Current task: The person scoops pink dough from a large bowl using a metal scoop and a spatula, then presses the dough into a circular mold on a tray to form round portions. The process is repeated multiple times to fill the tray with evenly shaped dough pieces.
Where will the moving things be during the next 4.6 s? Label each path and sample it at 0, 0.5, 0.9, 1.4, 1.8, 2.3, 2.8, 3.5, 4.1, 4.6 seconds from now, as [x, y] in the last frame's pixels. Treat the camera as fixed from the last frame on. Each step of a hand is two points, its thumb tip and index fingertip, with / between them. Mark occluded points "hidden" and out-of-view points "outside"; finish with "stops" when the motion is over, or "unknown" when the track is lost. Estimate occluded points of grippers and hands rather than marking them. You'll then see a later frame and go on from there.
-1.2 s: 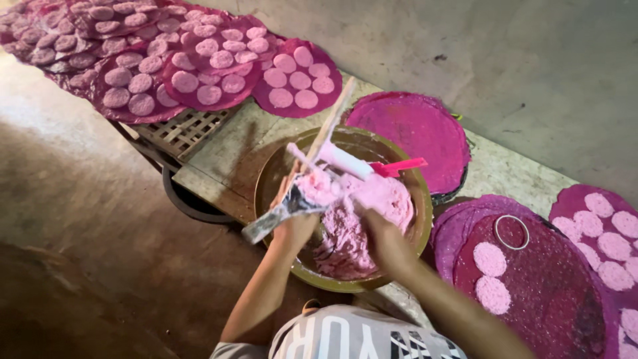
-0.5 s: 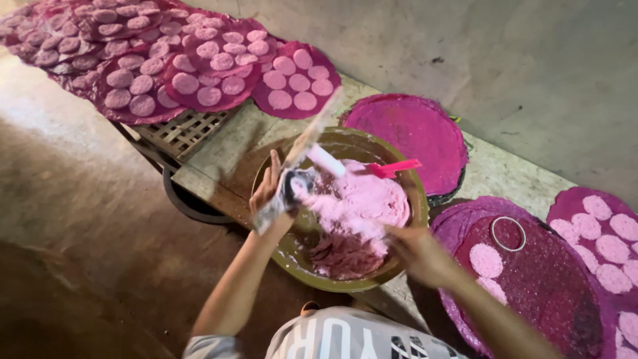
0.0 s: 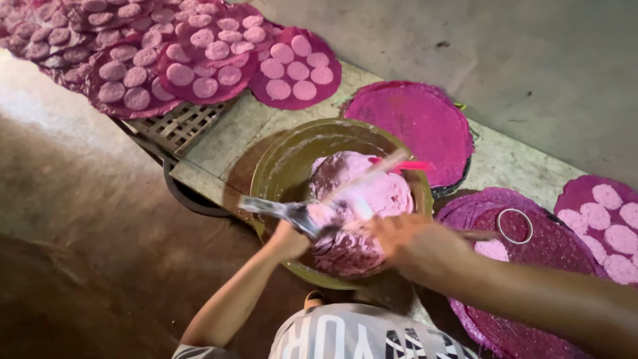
metal dough press with wooden lever: [311, 216] [314, 213] [313, 214] [315, 208] [305, 211] [289, 201] [290, 188] [256, 174] [477, 306] [577, 349]
dough-coated stick spatula: [384, 226] [374, 222] [377, 225] [381, 219] [383, 218] [341, 202] [339, 211] [385, 227] [378, 231] [378, 231]
left hand: [324, 221]/[330, 212] [328, 221]/[329, 200] [324, 221]/[319, 179] [333, 222]/[332, 192] [317, 221]/[309, 184] [303, 192]/[293, 179] [304, 192]/[291, 165] [283, 194]/[276, 178] [468, 331]/[475, 306] outside/[577, 352]
right hand: [397, 238]/[375, 216] [392, 234]/[383, 222] [372, 225]/[360, 206] [385, 225]/[370, 207] [410, 228]/[387, 205] [383, 233]/[359, 205] [359, 230]/[348, 214] [385, 242]/[387, 215] [581, 350]/[603, 301] outside/[600, 350]

